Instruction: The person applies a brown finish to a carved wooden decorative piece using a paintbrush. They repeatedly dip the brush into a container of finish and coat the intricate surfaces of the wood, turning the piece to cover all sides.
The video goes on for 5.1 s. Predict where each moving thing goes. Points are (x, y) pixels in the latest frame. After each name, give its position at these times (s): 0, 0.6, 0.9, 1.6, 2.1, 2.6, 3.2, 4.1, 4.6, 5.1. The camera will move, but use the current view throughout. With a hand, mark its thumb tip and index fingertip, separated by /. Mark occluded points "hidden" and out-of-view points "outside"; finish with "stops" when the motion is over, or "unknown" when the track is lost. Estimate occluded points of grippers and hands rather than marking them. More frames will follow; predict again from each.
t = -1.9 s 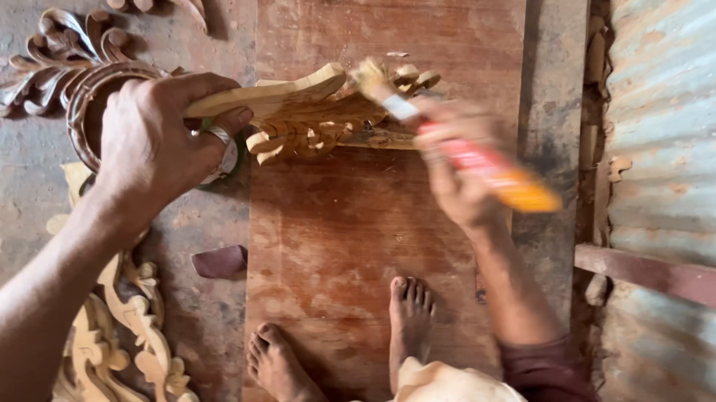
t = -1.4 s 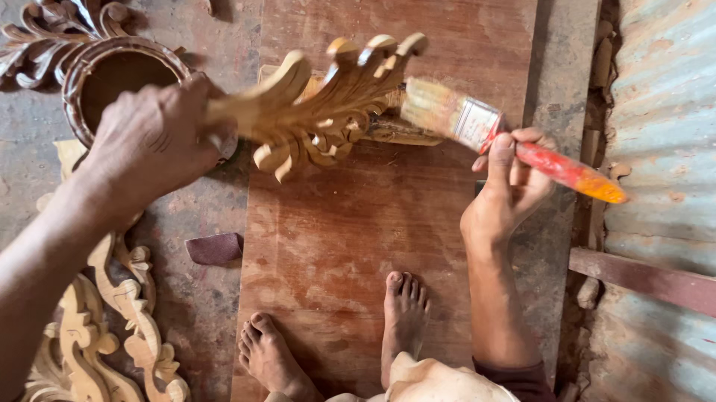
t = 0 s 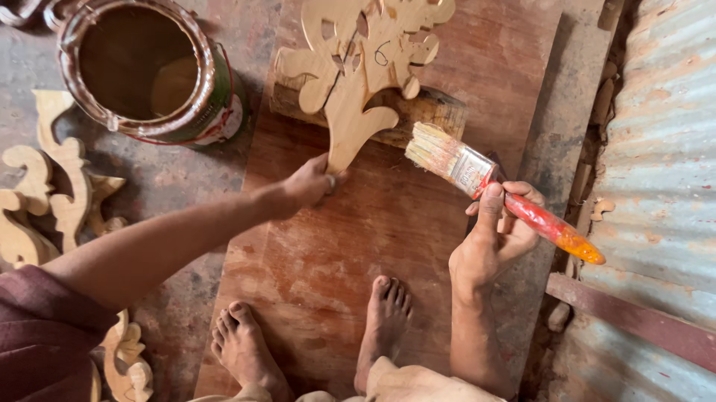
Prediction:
carved wooden leaf ornament: (360, 61) (377, 81) (381, 83) (373, 82) (346, 75) (341, 92) (344, 95) (351, 75) (370, 98) (350, 131)
paintbrush with red and orange handle: (501, 192) (427, 156) (456, 149) (448, 149) (526, 156) (430, 157) (435, 135) (509, 151) (559, 186) (508, 195)
left hand: (342, 172)/(348, 161) (314, 183)/(312, 156) (313, 185)/(310, 154) (310, 188)/(309, 159) (314, 189)/(313, 178) (321, 176)/(318, 200) (315, 178)/(304, 200) (345, 127)/(364, 99) (259, 77)/(267, 70) (286, 116)/(282, 96)
right hand: (495, 189)/(507, 188) (412, 154)/(419, 157) (444, 145)/(444, 144) (442, 143)/(440, 142) (513, 153)/(516, 151) (419, 153)/(431, 148) (430, 140)/(442, 137) (505, 148)/(509, 153) (553, 187)/(568, 193) (491, 195)/(508, 195)

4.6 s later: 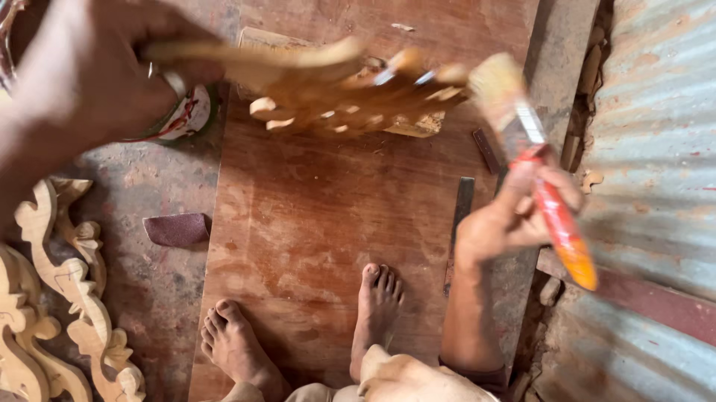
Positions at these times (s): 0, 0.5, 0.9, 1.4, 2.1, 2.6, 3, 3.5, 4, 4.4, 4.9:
carved wooden leaf ornament: (330, 84) (314, 120) (323, 124) (319, 119) (318, 116) (316, 113) (323, 129) stops
paintbrush with red and orange handle: (535, 168) (484, 179) (428, 186) (473, 167) (456, 175) (472, 165) (457, 166) (545, 185) (530, 193) (438, 159) (428, 165)
left hand: (200, 67)/(209, 58) (241, 108)/(235, 86) (251, 101)/(255, 86) (255, 102)/(249, 84) (255, 90)/(243, 85) (267, 90)/(248, 82) (260, 126)/(248, 124) (219, 134)/(236, 118) (225, 158)/(232, 138) (234, 156)/(229, 154) (231, 159)/(236, 150)
right hand: (529, 170)/(544, 174) (467, 180)/(484, 179) (412, 186)/(420, 189) (460, 173)/(464, 174) (435, 170)/(442, 173) (456, 162)/(462, 167) (440, 171)/(453, 171) (547, 194)/(562, 204) (519, 185)/(540, 192) (424, 164)/(435, 160) (418, 164)/(426, 161)

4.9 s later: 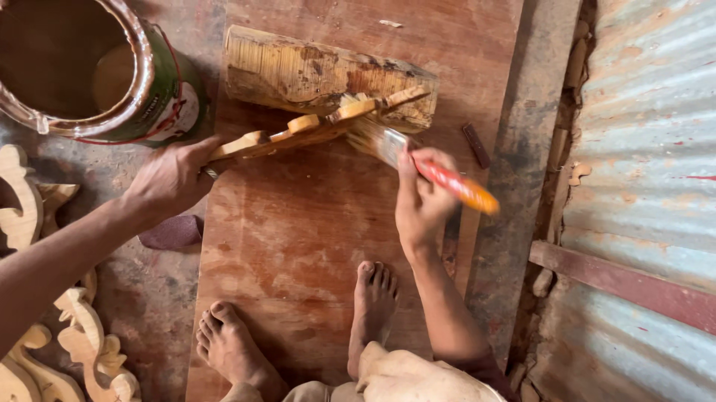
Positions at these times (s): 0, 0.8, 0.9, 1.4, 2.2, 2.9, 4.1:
carved wooden leaf ornament: (313, 130) (333, 154) (333, 169) (322, 151) (280, 124) (290, 105) (307, 98)
paintbrush with red and orange handle: (416, 162) (507, 244) (519, 248) (461, 126) outside (131, 13) (431, 159)
left hand: (219, 162)/(224, 153) (262, 205)/(260, 234) (281, 221)/(275, 245) (228, 192)/(221, 160) (228, 183)/(233, 146) (231, 182)/(228, 147) (232, 175)/(228, 163)
right hand: (407, 160)/(414, 158) (496, 239)/(511, 244) (515, 239)/(525, 252) (467, 125)/(448, 125) (19, 91)/(1, 80) outside (429, 160)/(446, 153)

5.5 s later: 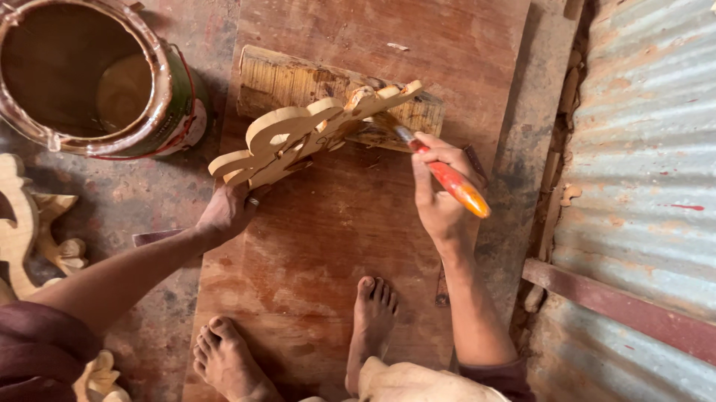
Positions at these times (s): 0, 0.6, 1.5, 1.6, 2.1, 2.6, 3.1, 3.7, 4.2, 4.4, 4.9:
carved wooden leaf ornament: (308, 132) (304, 124) (297, 118) (298, 121) (292, 98) (296, 100) (304, 105) (306, 86) (268, 87) (270, 105) (280, 104)
paintbrush with red and orange handle: (423, 154) (454, 140) (446, 152) (426, 159) (504, 177) (537, 131) (465, 72) (455, 76) (413, 100) (398, 106) (430, 106)
left hand: (259, 194)/(260, 186) (260, 191)/(260, 183) (257, 191)/(257, 180) (258, 191)/(257, 181) (236, 172)/(248, 205) (220, 138)/(211, 193) (215, 115)/(228, 162) (263, 133)/(251, 80) (198, 97)/(194, 70) (214, 108)/(210, 80) (231, 110)/(221, 84)
right hand: (416, 153)/(423, 151) (455, 136)/(454, 134) (441, 153)/(447, 154) (417, 151)/(425, 148) (502, 174)/(510, 174) (529, 129)/(547, 126) (444, 71)/(450, 64) (445, 69)/(444, 70) (409, 109)/(409, 106) (389, 109)/(391, 109) (419, 106)/(421, 101)

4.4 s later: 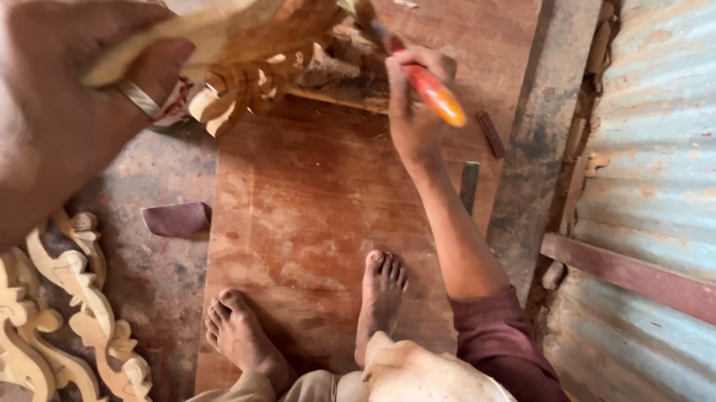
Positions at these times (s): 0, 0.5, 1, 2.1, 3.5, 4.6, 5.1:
carved wooden leaf ornament: (246, 50) (257, 48) (264, 44) (252, 46) (243, 54) (241, 57) (234, 56)
paintbrush with red and orange handle: (403, 58) (438, 56) (476, 8) (428, 53) (486, 52) (439, 59) (404, 51)
left hand: (179, 52)/(174, 18) (198, 54)/(187, 24) (188, 80)/(181, 57) (163, 55)/(154, 23) (164, 90)/(154, 57) (178, 70)/(167, 41) (163, 80)/(149, 57)
right hand: (393, 61)/(395, 61) (426, 56)/(428, 49) (462, 20)/(479, 6) (421, 55)/(425, 52) (468, 46)/(483, 46) (421, 51)/(429, 50) (390, 49)/(392, 53)

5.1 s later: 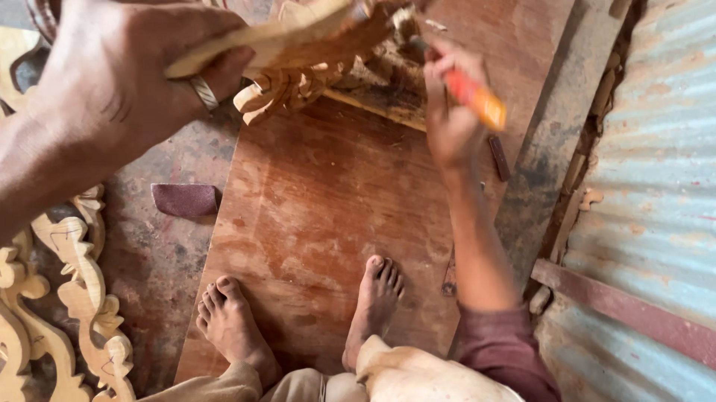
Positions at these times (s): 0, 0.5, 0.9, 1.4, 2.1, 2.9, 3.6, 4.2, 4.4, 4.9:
carved wooden leaf ornament: (308, 47) (313, 47) (302, 47) (299, 90) (355, 106) (393, 38) (370, 99) (332, 152) (332, 153) (370, 151)
paintbrush with red and orange handle: (445, 69) (498, 21) (477, 54) (472, 122) (510, 152) (499, 117) (501, 189) (534, 199) (509, 206) (458, 204)
short stained wooden log: (367, 78) (367, 78) (367, 78) (367, 78) (367, 78) (394, 79) (383, 164) (369, 183) stops
left hand: (242, 58)/(230, 36) (246, 62)/(242, 41) (220, 58)/(206, 38) (227, 170)/(219, 141) (298, 149)/(282, 176) (353, 67)/(322, 55) (322, 158)/(289, 174) (307, 217)/(299, 213) (305, 224)/(298, 219) (314, 271)/(305, 240)
right hand: (432, 66)/(434, 70) (483, 18)/(500, 20) (467, 51)/(479, 55) (456, 120)/(472, 121) (497, 141)/(516, 142) (485, 118)/(483, 78) (485, 185)/(483, 156) (550, 174)/(529, 162) (534, 193)/(507, 178) (460, 183)/(454, 168)

